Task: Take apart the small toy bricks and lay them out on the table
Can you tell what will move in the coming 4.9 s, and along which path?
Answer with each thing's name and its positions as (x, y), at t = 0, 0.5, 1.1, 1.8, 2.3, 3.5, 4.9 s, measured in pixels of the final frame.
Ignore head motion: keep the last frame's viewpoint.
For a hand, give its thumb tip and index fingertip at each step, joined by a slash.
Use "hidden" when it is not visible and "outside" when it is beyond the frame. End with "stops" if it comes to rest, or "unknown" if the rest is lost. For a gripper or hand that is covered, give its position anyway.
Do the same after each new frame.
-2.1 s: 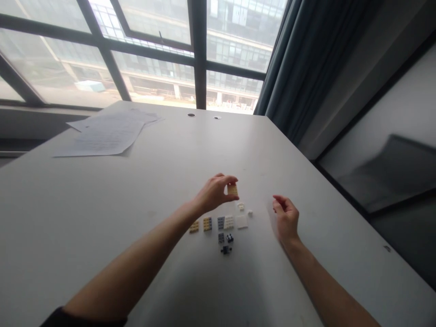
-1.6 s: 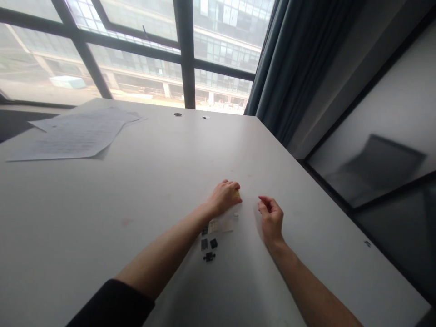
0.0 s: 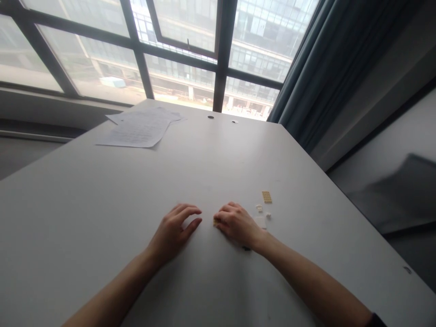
small tan plate: (216, 222) (246, 202) (278, 201) stops
tan and gray brick: (230, 220) (230, 220) (230, 220) (230, 220) (230, 220) (234, 218) (287, 198)
right hand: (217, 225)/(215, 223) (249, 204)/(245, 202) (280, 202)/(276, 200) (283, 202)/(280, 198) (274, 203)/(271, 196) (235, 228)/(231, 215) (288, 203)/(282, 193)

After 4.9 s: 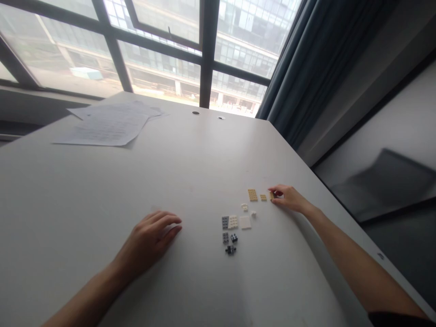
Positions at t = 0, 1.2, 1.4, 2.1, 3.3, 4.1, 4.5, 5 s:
gray studded plate: (225, 222) (225, 222) (225, 222) (224, 222) (272, 209) stops
right hand: (274, 200)/(268, 191) (233, 229)/(229, 214) (226, 231)/(222, 219) (225, 229)/(219, 221) (274, 211)/(269, 205) (263, 216)/(259, 209) (230, 244)/(224, 235) (224, 241)/(220, 241)

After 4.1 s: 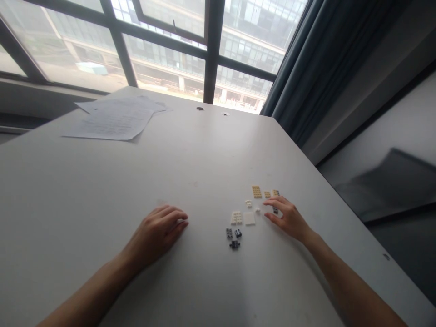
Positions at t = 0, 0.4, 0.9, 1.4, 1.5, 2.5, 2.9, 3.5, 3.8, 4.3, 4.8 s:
small gray brick: (231, 233) (231, 233) (228, 233) (227, 233) (228, 233) (246, 229) (270, 229) (285, 220) (283, 222) (273, 235) (270, 237)
small gray brick: (228, 233) (228, 233) (228, 233) (228, 233) (228, 233) (228, 233) (229, 234) (244, 234) (252, 233) (266, 233) (267, 234)
left hand: (185, 223)/(186, 222) (185, 224)/(186, 222) (185, 224)/(186, 223) (186, 225)/(186, 225) (186, 225)/(186, 225) (208, 235)/(213, 231) (229, 234)/(232, 235) (237, 229)/(238, 229) (235, 227)/(234, 232) (262, 233)/(264, 236) (255, 227)/(249, 227)
right hand: (267, 213)/(263, 205) (234, 239)/(229, 230) (228, 236)/(224, 236) (226, 238)/(222, 233) (226, 237)/(221, 233) (243, 234)/(243, 229) (269, 233)/(270, 229) (285, 223)/(283, 217) (283, 226)/(280, 221) (273, 240)/(272, 232) (266, 243)/(267, 234)

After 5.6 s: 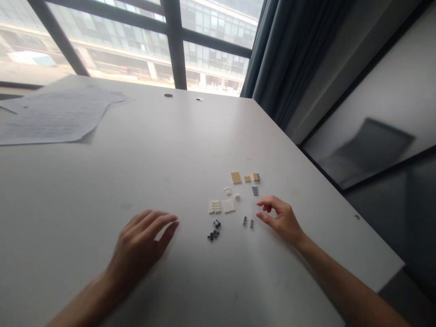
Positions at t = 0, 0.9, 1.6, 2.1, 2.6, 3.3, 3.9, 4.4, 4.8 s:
small gray brick: (251, 223) (251, 221) (252, 223) (247, 224) (244, 222) (243, 224) (241, 226) (266, 190) (264, 190)
small gray brick: (245, 221) (247, 220) (238, 223) (239, 223) (241, 223) (239, 225) (238, 226) (264, 190) (262, 190)
left hand: (179, 228)/(180, 225) (247, 222)/(249, 218) (236, 227)/(238, 220) (236, 227)/(239, 222) (236, 227)/(240, 224) (179, 221)/(177, 212) (159, 224)/(157, 219) stops
right hand: (257, 215)/(256, 209) (252, 222)/(247, 223) (252, 226)/(251, 219) (249, 225)/(250, 223) (246, 220)/(245, 223) (239, 231)/(237, 222) (239, 231)/(237, 223) (263, 194)/(263, 190) (263, 193)/(262, 189)

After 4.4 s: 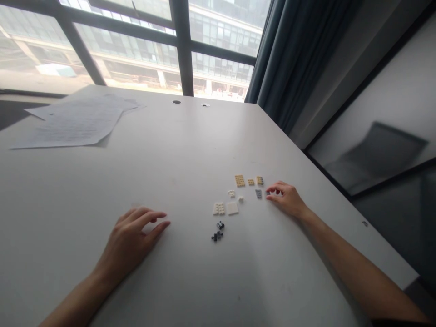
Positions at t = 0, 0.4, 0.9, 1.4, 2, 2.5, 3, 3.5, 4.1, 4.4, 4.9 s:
small gray brick: (270, 193) (268, 192) (270, 192) (274, 192) (274, 192) (274, 192) (274, 192) (274, 192) (278, 193) (280, 195) (275, 194)
small gray brick: (268, 193) (266, 192) (268, 192) (272, 192) (272, 192) (272, 192) (272, 192) (272, 192) (276, 193) (278, 195) (272, 194)
cream studded plate: (219, 209) (219, 209) (219, 209) (222, 208) (258, 191) (270, 193) (265, 194) stops
left hand: (168, 223)/(165, 218) (168, 224)/(166, 219) (216, 216)/(218, 204) (223, 211)/(226, 205) (258, 199)/(260, 191) (270, 199)/(273, 190) (167, 207)/(168, 198) (156, 218)/(157, 210) (158, 219)/(159, 212) stops
right hand: (267, 197)/(267, 193) (267, 196)/(266, 192) (253, 207)/(250, 201) (269, 199)/(267, 191) (275, 196)/(270, 194) (278, 195)/(274, 191) (269, 199)/(265, 191) (272, 195)/(270, 186) (277, 196)/(273, 193) (281, 200)/(276, 193) (275, 196)/(271, 192)

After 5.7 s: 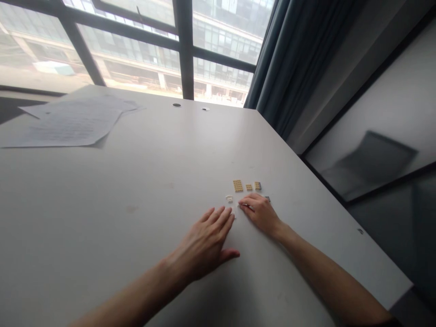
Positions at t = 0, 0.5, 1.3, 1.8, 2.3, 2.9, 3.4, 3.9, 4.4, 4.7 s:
flat white square tile: (231, 214) (257, 217) (268, 213) stops
small white brick: (239, 204) (270, 211) (276, 204) stops
cream curved piece: (229, 199) (229, 199) (231, 198) (248, 207) stops
black cross-shaped piece: (214, 243) (214, 243) (214, 243) (214, 243) (216, 243) (213, 242) (252, 230) (260, 226) stops
left hand: (239, 255)/(237, 219) (276, 266)/(265, 223) (239, 223)/(234, 199) (226, 208)/(226, 191) (203, 300)/(216, 250) (201, 303)/(216, 250) (248, 273)/(253, 235) (259, 267)/(262, 230) (205, 253)/(211, 221) unknown
right hand: (242, 205)/(238, 207) (275, 211)/(271, 212) (278, 208)/(274, 204) (264, 229)/(258, 223) (235, 237)/(223, 231) (226, 257)/(214, 249) (262, 245)/(252, 236) (270, 242)/(261, 232) (287, 229)/(286, 213) (332, 221)/(318, 193)

